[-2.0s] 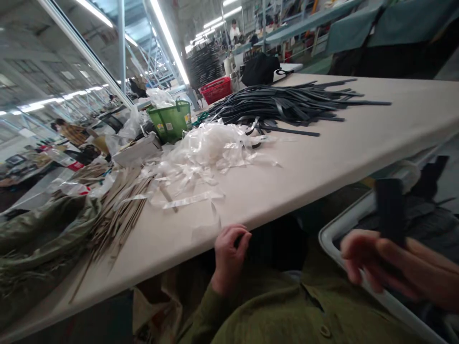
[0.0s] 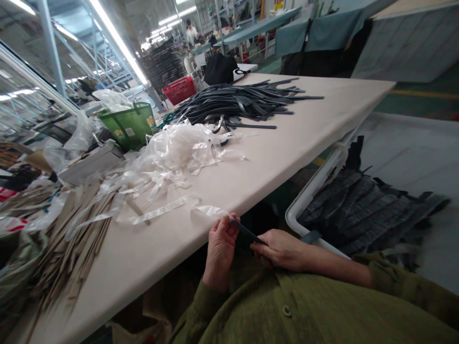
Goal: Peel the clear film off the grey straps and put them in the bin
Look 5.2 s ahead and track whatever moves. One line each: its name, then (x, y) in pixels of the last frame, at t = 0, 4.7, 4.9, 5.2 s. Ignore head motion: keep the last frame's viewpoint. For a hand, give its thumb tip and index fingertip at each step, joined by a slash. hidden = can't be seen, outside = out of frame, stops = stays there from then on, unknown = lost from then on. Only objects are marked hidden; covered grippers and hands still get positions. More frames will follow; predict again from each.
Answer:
grey strap: (249, 235) (245, 253) (245, 276) (218, 292)
left hand: (226, 215)/(227, 217) (162, 224)/(165, 218) (172, 224)/(181, 220) (194, 229)/(204, 227)

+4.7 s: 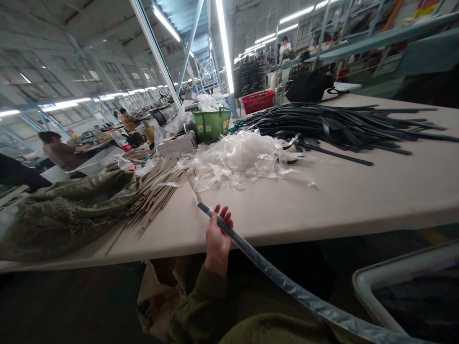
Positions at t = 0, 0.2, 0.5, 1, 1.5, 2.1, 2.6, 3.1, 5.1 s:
grey strap: (287, 284) (290, 307) (260, 300) (250, 294) (253, 273) (294, 275) (406, 283) outside hidden
left hand: (216, 212)/(219, 207) (228, 216)/(234, 216) (248, 231)/(254, 233) (237, 232)/(246, 240) (238, 228)/(244, 233) (290, 236)/(291, 224) (358, 300)/(364, 308) (332, 299)/(325, 286) (200, 210)/(192, 200)

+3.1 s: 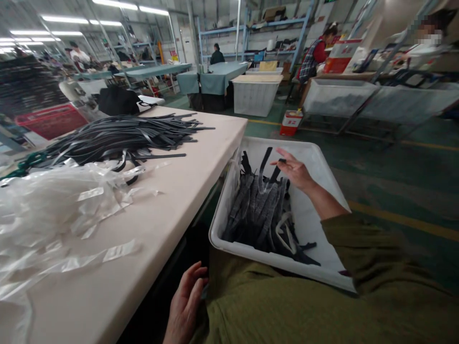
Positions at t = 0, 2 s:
left hand: (199, 278)/(200, 265) outside
right hand: (276, 163)/(269, 166) (170, 232)/(168, 225)

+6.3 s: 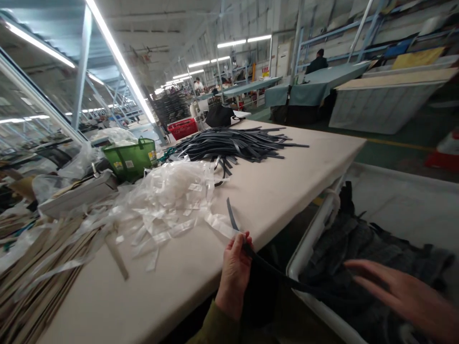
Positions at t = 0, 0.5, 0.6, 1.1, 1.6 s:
grey strap: (269, 268) (242, 236) (272, 252) (240, 263) (243, 274)
clear film strip: (221, 226) (222, 248) (212, 251) (209, 251) (206, 255)
left hand: (241, 232)/(241, 235) (247, 258)/(245, 260) (224, 248)/(225, 252) (214, 248)/(216, 249) (222, 264)/(226, 265)

